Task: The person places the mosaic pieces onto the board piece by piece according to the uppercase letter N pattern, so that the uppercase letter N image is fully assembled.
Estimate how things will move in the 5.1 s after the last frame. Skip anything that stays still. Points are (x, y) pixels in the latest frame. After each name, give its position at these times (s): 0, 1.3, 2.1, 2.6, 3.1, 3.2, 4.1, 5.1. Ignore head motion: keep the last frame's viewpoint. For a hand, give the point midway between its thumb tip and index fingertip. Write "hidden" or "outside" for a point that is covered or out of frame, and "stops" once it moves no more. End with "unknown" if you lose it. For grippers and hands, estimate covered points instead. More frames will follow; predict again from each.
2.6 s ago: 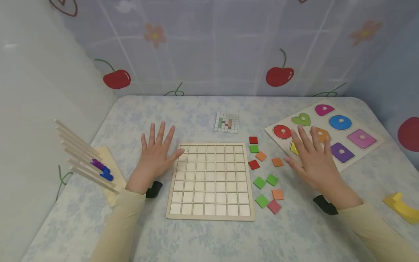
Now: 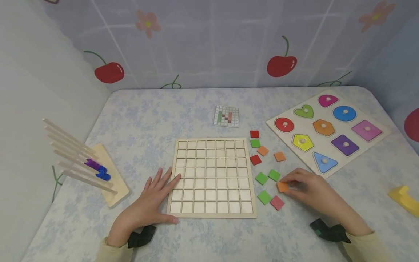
orange square tile: (283, 187) (232, 181) (228, 182) (222, 182) stops
orange square tile: (280, 156) (280, 156) (280, 156) (280, 156) (280, 156) (280, 156) (279, 157) (269, 157)
right hand: (283, 189) (234, 182) (230, 184) (224, 184) (225, 181) (232, 175) (281, 160) (271, 159)

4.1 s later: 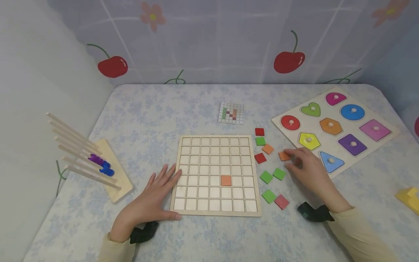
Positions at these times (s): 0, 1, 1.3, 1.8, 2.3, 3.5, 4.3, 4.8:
orange square tile: (284, 156) (274, 156) (254, 156) (227, 167) stops
right hand: (287, 158) (277, 158) (258, 159) (229, 169) (227, 170) (266, 145) stops

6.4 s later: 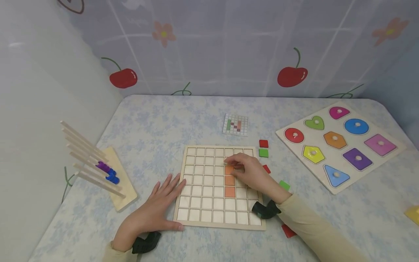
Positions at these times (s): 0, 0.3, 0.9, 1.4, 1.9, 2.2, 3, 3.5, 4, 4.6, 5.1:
green square tile: (284, 186) (284, 186) (284, 186) (283, 184) (282, 185) (281, 185) (266, 169) (211, 162) (200, 165) (198, 169) (199, 169)
right hand: (229, 168) (231, 165) (276, 174) (282, 183) (280, 184) (280, 186) (266, 164) (211, 156) (199, 159) (198, 164) (213, 149)

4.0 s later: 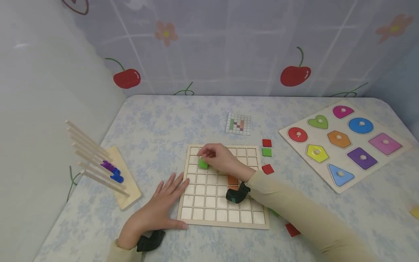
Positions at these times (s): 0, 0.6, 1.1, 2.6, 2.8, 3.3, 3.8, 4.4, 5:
green square tile: (267, 152) (267, 152) (267, 152) (266, 152) (267, 153) (254, 148) (211, 170) (201, 177) (201, 178)
right hand: (202, 158) (202, 163) (217, 149) (268, 151) (270, 149) (258, 144) (214, 164) (203, 173) (215, 166)

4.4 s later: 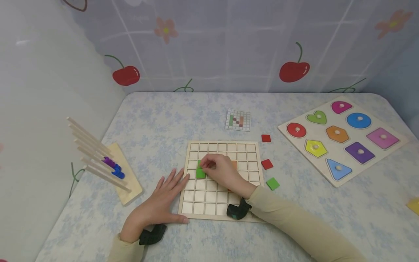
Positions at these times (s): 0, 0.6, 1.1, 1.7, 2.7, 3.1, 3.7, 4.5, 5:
green square tile: (273, 183) (273, 183) (273, 183) (273, 184) (270, 176) (237, 166) (203, 178) (200, 184) (201, 184)
right hand: (203, 169) (215, 162) (269, 169) (272, 183) (273, 173) (242, 163) (206, 174) (205, 178) (258, 173)

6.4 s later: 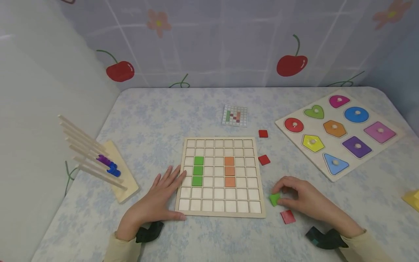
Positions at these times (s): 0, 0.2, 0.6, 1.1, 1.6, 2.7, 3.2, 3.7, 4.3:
green square tile: (274, 199) (276, 200) (270, 188) (209, 181) (193, 187) (196, 193) stops
right hand: (276, 199) (278, 198) (273, 185) (215, 179) (197, 184) (199, 190) (251, 186) (287, 215) (286, 217)

